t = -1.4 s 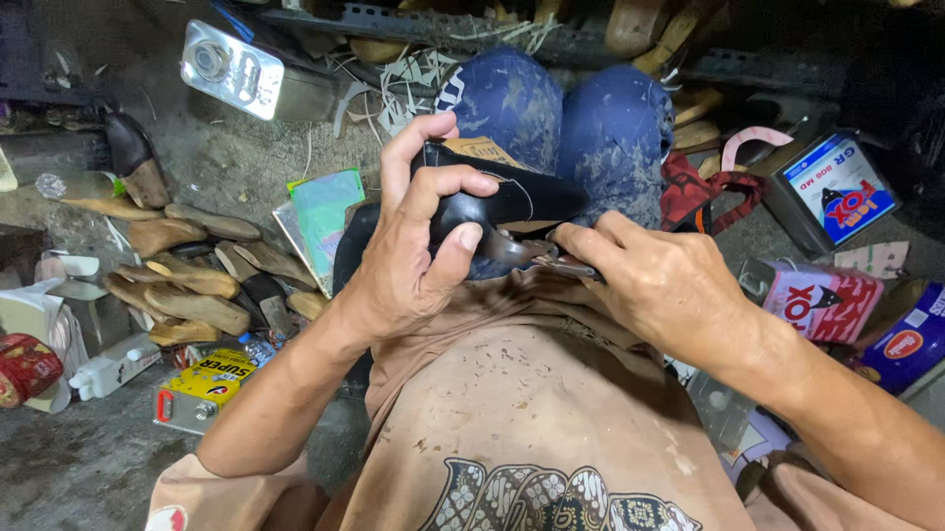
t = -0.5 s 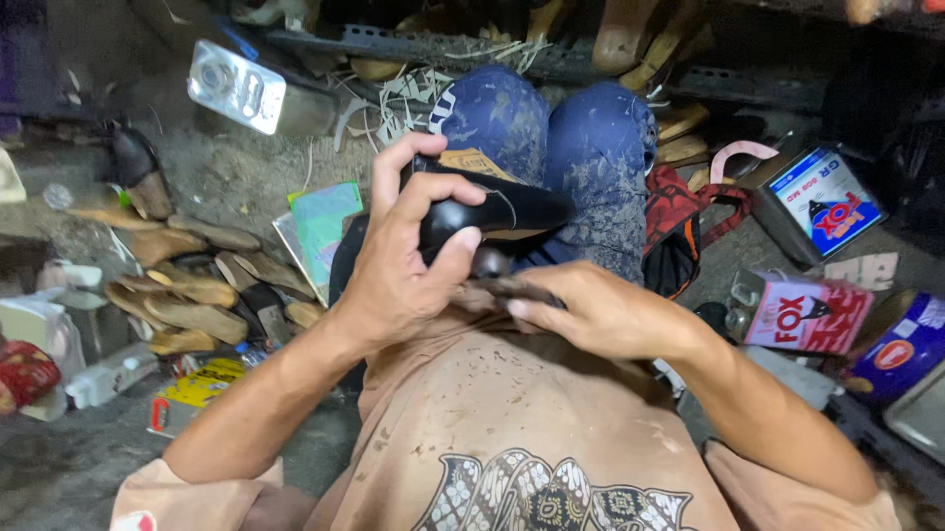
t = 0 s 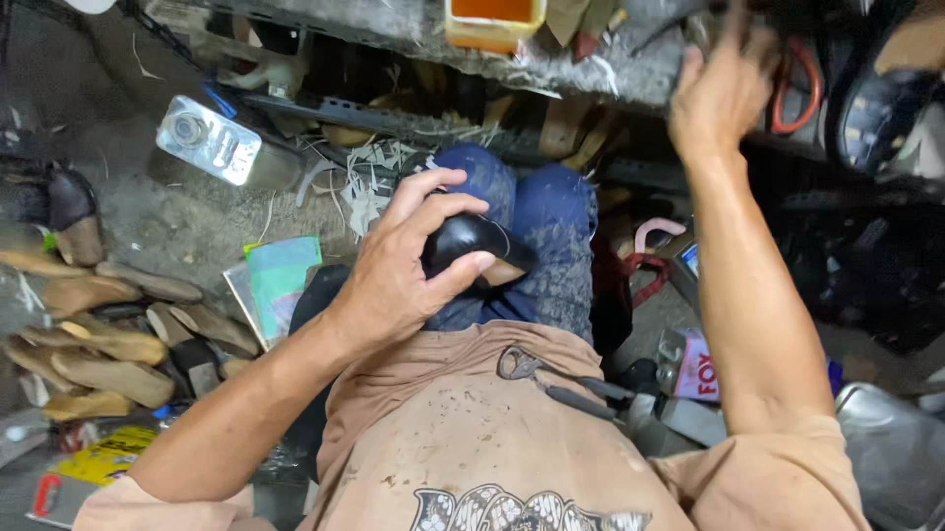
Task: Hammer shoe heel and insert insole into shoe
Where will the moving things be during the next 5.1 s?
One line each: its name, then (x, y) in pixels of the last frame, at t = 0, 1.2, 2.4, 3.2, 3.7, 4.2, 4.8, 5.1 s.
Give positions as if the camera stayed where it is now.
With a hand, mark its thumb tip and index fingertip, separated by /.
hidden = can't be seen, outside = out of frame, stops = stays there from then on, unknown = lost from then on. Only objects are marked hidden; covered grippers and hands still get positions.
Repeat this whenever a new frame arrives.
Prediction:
black leather shoe on wooden last: (475, 246) (451, 245) (498, 238) (505, 236) (505, 231) (498, 231) (456, 257) (469, 249)
cobbler's hammer with wooden handle: (703, 27) (570, 210) (534, 272) (599, 313) (580, 245) (513, 258) (615, 251) (631, 291)
left hand: (487, 262)/(482, 217) (466, 255)/(452, 209) (500, 257)/(467, 217) (502, 246)/(465, 208) (501, 240)/(462, 207) (498, 244)/(464, 212) (501, 292)/(483, 222) (509, 279)/(474, 188)
right hand: (696, 56)/(739, 0) (522, 247)/(540, 251) (491, 247)/(492, 246) (511, 286)/(513, 274) (535, 280)/(535, 257) (484, 270)/(494, 276) (584, 264)/(581, 249) (566, 307)/(574, 292)

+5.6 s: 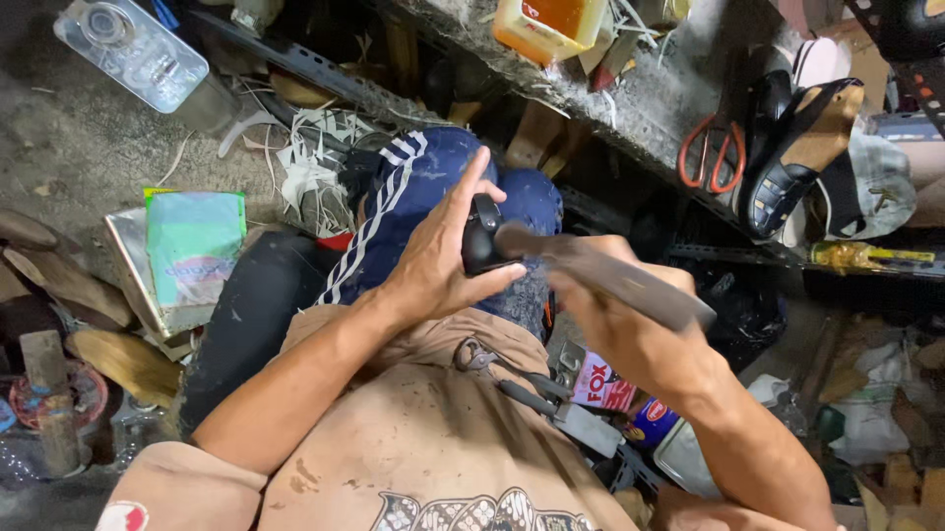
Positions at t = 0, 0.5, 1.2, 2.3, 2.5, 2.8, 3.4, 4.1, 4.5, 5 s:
black leather shoe on wooden last: (481, 239) (471, 240) (457, 257) (440, 274) (471, 282) (474, 282) (464, 292) (507, 286) (520, 249) (524, 243)
cobbler's hammer with wooden handle: (605, 277) (604, 268) (575, 288) (594, 268) (613, 261) (597, 228) (713, 300) (660, 321) (629, 310) (662, 286)
left hand: (519, 280)/(479, 161) (509, 286)/(475, 167) (492, 294)/(494, 210) (389, 200)/(434, 171) (442, 194)/(475, 191) (447, 194)/(483, 198) (450, 219)/(467, 206) (486, 247)/(487, 201) (473, 296)/(478, 222) (500, 286)/(493, 236)
right hand: (568, 288)/(572, 270) (573, 287)/(570, 267) (544, 287)/(546, 278) (567, 268)/(547, 321) (578, 260)/(561, 312) (559, 226)/(548, 247) (684, 327)/(672, 304) (636, 321)/(607, 359) (608, 307)/(593, 332) (640, 284)/(613, 301)

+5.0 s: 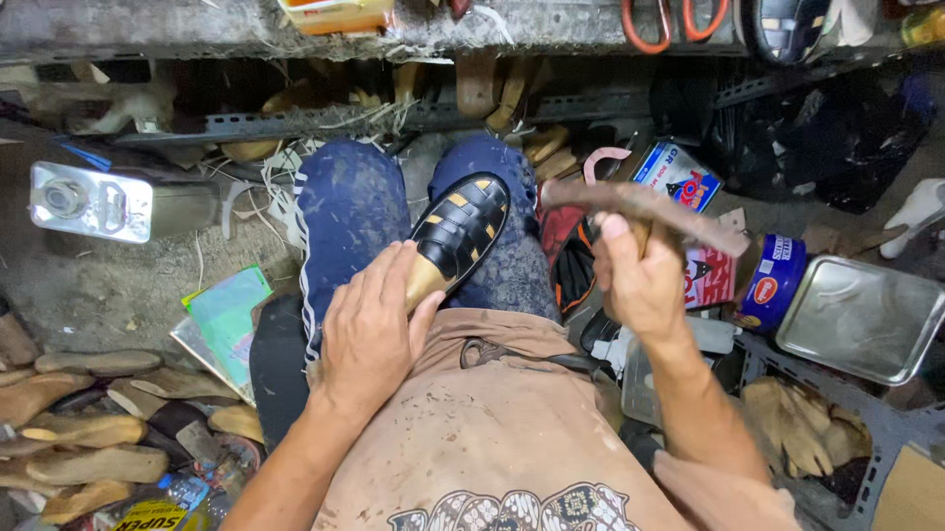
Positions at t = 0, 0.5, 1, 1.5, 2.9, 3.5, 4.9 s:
black leather shoe on wooden last: (450, 240) (451, 243) (452, 232) (446, 235) (271, 330) (276, 314) (273, 335)
cobbler's hammer with wooden handle: (638, 214) (553, 141) (529, 239) (539, 255) outside stops
left hand: (443, 298)/(412, 251) (437, 299)/(410, 253) (438, 294)/(412, 249) (439, 295)/(407, 249) (145, 338)/(229, 264) (159, 316)/(260, 240) (148, 333)/(262, 241)
right hand: (610, 223)/(589, 253) (531, 166)/(536, 172) (507, 244)/(480, 217) (514, 254)/(508, 264) (472, 249)/(471, 220) (483, 241)/(481, 221) (483, 240)/(480, 221)

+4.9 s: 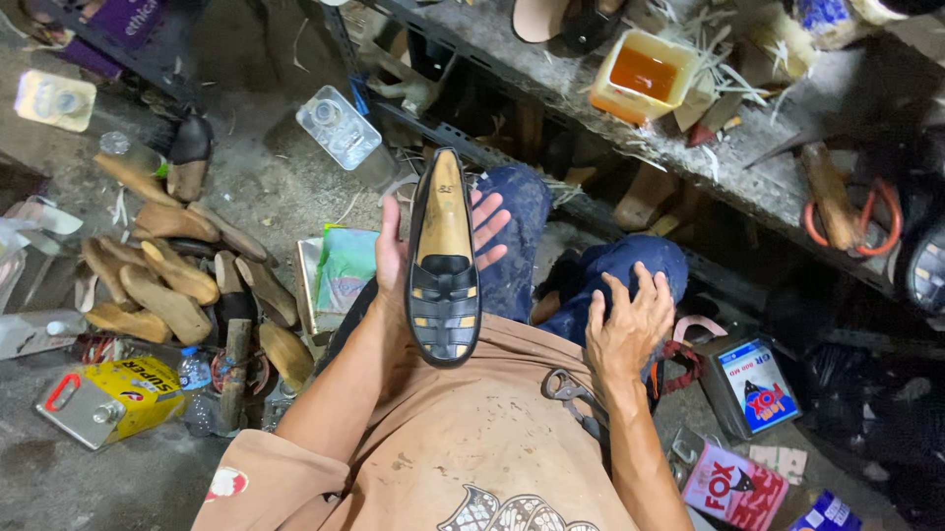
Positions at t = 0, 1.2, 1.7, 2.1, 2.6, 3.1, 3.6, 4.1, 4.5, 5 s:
black leather shoe on wooden last: (443, 258) (494, 281) (492, 282) (503, 298) (445, 308) (445, 239) (547, 272) (604, 282) (499, 176) (495, 175)
metal pincers with dark handles: (580, 398) (580, 398) (580, 398) (580, 398) (580, 398) (580, 398) (580, 398) (587, 418) (621, 344) (530, 313)
left hand: (384, 202)/(481, 196) (482, 317)/(517, 271) (465, 319)/(511, 270) (469, 337)/(524, 282) (393, 228)/(427, 165) (394, 213)/(467, 198) (498, 286)/(541, 292) (627, 315)/(655, 275) (502, 168)/(492, 106) (505, 181)/(496, 114)
right hand: (600, 301)/(607, 286) (601, 299)/(607, 286) (601, 299)/(607, 286) (600, 300)/(607, 286) (601, 297)/(607, 284) (602, 299)/(608, 286) (728, 283)/(727, 266) (593, 442)/(611, 433) (593, 381)/(581, 363) (533, 333)/(508, 324)

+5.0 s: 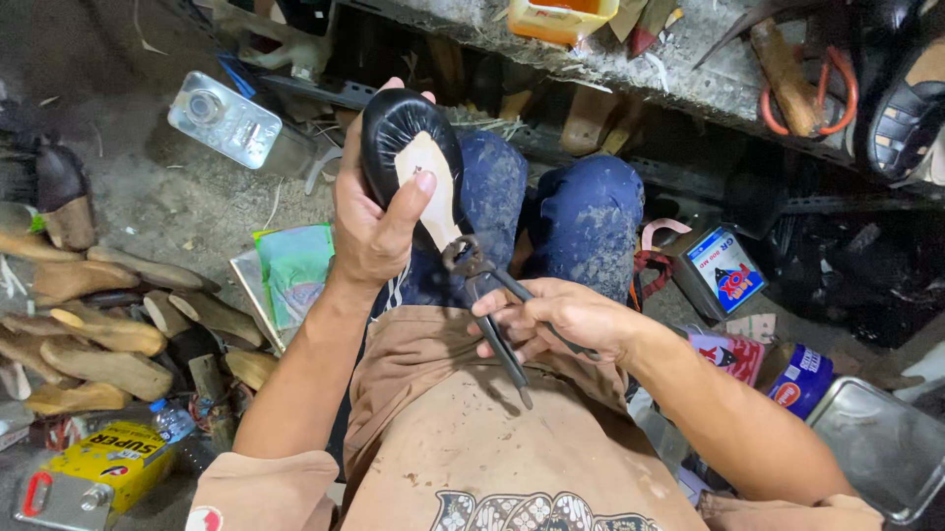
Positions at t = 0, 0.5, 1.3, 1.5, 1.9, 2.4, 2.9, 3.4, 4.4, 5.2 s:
black leather shoe on wooden last: (416, 174) (368, 162) (413, 172) (437, 170) (466, 184) (442, 177) (556, 220) (555, 234) (567, 246) (584, 243)
metal pincers with dark handles: (499, 302) (521, 267) (783, 53) (684, 145) (556, 274) outside hidden hidden hidden hidden
cobbler's hammer with wooden handle: (780, 66) (780, 66) (780, 66) (780, 66) (780, 66) (780, 66) (787, 40) (775, 262) (709, 279) (812, 247)
left hand: (430, 180)/(395, 95) (343, 127)/(308, 83) (387, 174)/(391, 97) (392, 165)/(431, 90) (435, 210)/(475, 140) (457, 191)/(435, 119) (600, 255)/(620, 206) (630, 264)/(607, 233) (621, 273)/(612, 247) (634, 270)/(619, 249)
right hand: (507, 323)/(479, 318) (511, 302)/(510, 300) (759, 101)/(758, 76) (675, 181)/(645, 149) (577, 322)/(539, 308) (786, 69)/(812, 32) (745, 72)/(776, 33) (724, 258)/(711, 300) (697, 284)/(688, 259) (744, 243)/(740, 206)

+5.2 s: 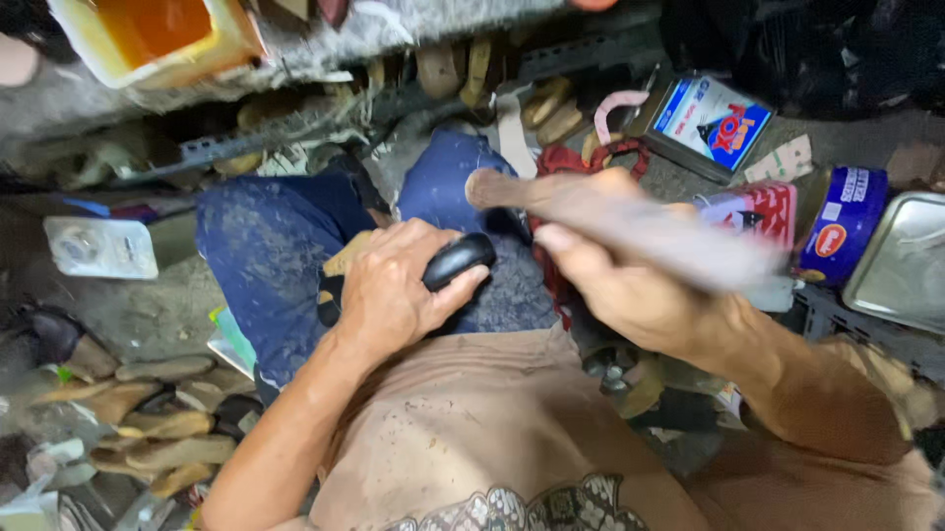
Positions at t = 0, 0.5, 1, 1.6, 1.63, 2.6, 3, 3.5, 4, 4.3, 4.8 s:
black leather shoe on wooden last: (411, 273) (422, 266) (415, 327) (391, 349) (396, 352) (391, 348) (396, 343) (397, 345) (391, 346) (392, 354) (381, 351)
cobbler's hammer with wooden handle: (620, 229) (652, 203) (603, 289) (434, 475) (464, 503) (494, 437) (449, 407) (437, 355) (405, 445) (428, 435) (448, 421)
left hand: (484, 277)/(464, 253) (483, 279)/(467, 253) (460, 358)/(452, 307) (428, 385)/(437, 324) (425, 388)/(434, 326) (426, 369)/(415, 325) (426, 361)/(426, 324) (431, 366)/(426, 326) (428, 370)/(427, 324) (427, 372)/(419, 334) (413, 369)/(409, 332)
right hand: (530, 255)/(493, 218) (556, 232)/(563, 255) (578, 294)/(594, 335) (495, 421)/(461, 403) (517, 418)/(493, 402) (520, 368)/(503, 350) (479, 376)/(444, 326) (467, 346)/(446, 305) (460, 383)/(399, 366) (461, 351)/(398, 339) (461, 361)/(408, 330)

